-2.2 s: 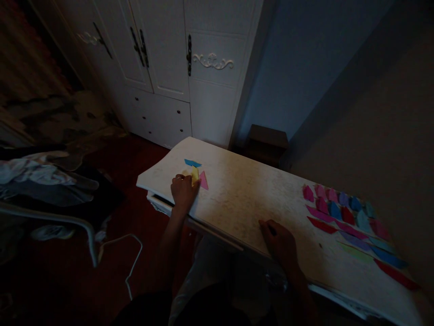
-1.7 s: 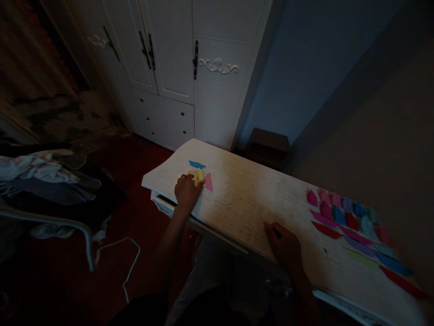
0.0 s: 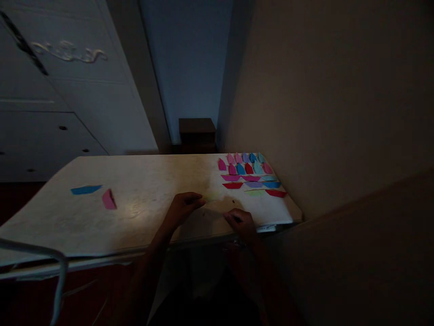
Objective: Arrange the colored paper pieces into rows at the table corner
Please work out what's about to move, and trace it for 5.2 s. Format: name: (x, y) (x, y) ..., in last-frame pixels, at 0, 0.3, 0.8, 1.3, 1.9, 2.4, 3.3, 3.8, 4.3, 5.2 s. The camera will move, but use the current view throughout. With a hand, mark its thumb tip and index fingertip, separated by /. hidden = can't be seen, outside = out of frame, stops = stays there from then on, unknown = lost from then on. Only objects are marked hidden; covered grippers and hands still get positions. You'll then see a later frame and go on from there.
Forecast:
yellow paper boat: (211, 200) (236, 195) (235, 190) (239, 195) (239, 194) (234, 194) stops
pink paper boat: (108, 199) (108, 199) (108, 199) (108, 199) (108, 199) (108, 199) (108, 199) (108, 199) (102, 201) (134, 191)
left hand: (205, 201)/(204, 199) (229, 196)/(232, 196) (229, 190)/(230, 186) (231, 197)/(236, 195) (231, 196)/(232, 189) (230, 197)/(231, 193) (177, 210)/(178, 212) (165, 220)/(169, 219) (155, 218)/(160, 212) (173, 227)/(176, 228)
right hand: (224, 213)/(228, 223) (235, 217)/(237, 226) (233, 218)/(234, 227) (231, 218)/(234, 227) (232, 217)/(234, 227) (232, 217)/(234, 226) (216, 209)/(220, 219) (124, 203)/(127, 202) (105, 209)/(110, 201) (140, 197)/(141, 191)

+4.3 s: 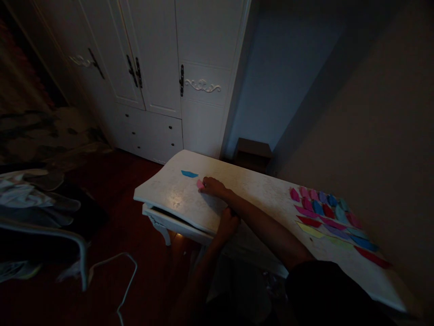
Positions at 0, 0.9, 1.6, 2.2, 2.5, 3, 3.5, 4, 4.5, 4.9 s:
pink paper boat: (200, 185) (234, 188) (369, 259) (351, 252) (356, 255) (350, 252) (350, 252) (352, 254) (361, 259) (361, 259)
left hand: (238, 215)/(243, 213) (250, 231)/(251, 234) (255, 220)/(249, 217) (250, 218)/(245, 216) (250, 218)/(246, 216) (251, 219)/(246, 216) (249, 218)/(245, 216) (252, 218)/(247, 217) (254, 219)/(252, 219) (213, 192)/(213, 190)
right hand: (200, 191)/(202, 186) (237, 194)/(235, 189) (367, 259)/(360, 248) (376, 269)/(359, 252) (377, 266)/(374, 253) (374, 260)/(371, 251) (372, 259)/(367, 251) (360, 263)/(349, 250) (340, 254)/(330, 245) (283, 236)/(278, 236)

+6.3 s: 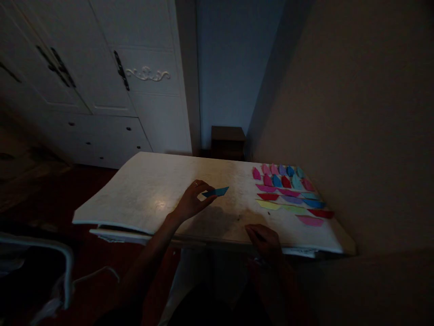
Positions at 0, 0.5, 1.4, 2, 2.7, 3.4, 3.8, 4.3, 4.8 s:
blue paper boat: (218, 192) (277, 213) (283, 216) (279, 217) stops
left hand: (215, 197)/(214, 192) (273, 217)/(274, 211) (276, 215)/(276, 210) (219, 214)/(222, 218) (202, 213)/(205, 218) (204, 213)/(210, 216) (205, 212)/(210, 215) (204, 211)/(209, 214) (204, 208)/(209, 212)
right hand: (247, 230)/(243, 230) (273, 238)/(266, 239) (275, 239)/(267, 240) (269, 223)/(264, 235) (210, 207)/(220, 223) (211, 209)/(219, 225) (211, 211)/(218, 226) (212, 213)/(219, 227) (219, 216)/(223, 231)

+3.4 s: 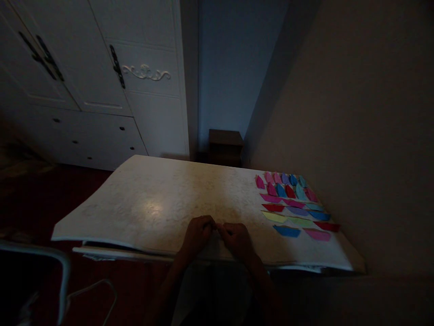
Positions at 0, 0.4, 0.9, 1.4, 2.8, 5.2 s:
left hand: (209, 227)/(215, 231) (210, 227)/(215, 230) (209, 226)/(214, 228) (209, 223)/(214, 226) (289, 184)/(282, 173) (242, 207)/(241, 192)
right hand: (217, 224)/(225, 242) (217, 225)/(224, 242) (218, 228)/(225, 244) (227, 232)/(230, 249) (297, 180)/(303, 173) unknown

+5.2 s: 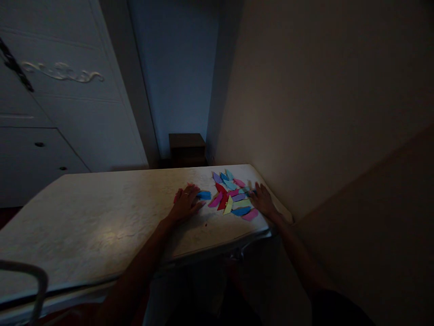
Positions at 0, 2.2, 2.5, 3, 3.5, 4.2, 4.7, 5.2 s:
yellow paper boat: (229, 206) (229, 206) (225, 210) (217, 210) (177, 213) stops
blue paper boat: (241, 211) (241, 211) (237, 218) (226, 215) (189, 216) (193, 214) stops
red paper boat: (223, 201) (213, 214) (208, 214) (193, 218) (170, 227) (159, 238) stops
left hand: (201, 202)/(200, 190) (227, 196)/(221, 185) (219, 194)/(215, 184) (201, 195)/(199, 187) (175, 200)/(173, 190) unknown

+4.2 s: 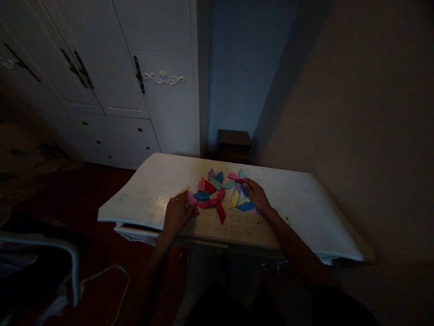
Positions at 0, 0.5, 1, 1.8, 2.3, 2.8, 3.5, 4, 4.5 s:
right hand: (244, 184)/(241, 181) (252, 181)/(248, 182) (258, 179)/(252, 182) (251, 183)/(246, 181) (261, 218)/(256, 203) (255, 225)/(252, 207) (242, 197)/(238, 185) (253, 205)/(248, 197) (231, 190)/(227, 181)

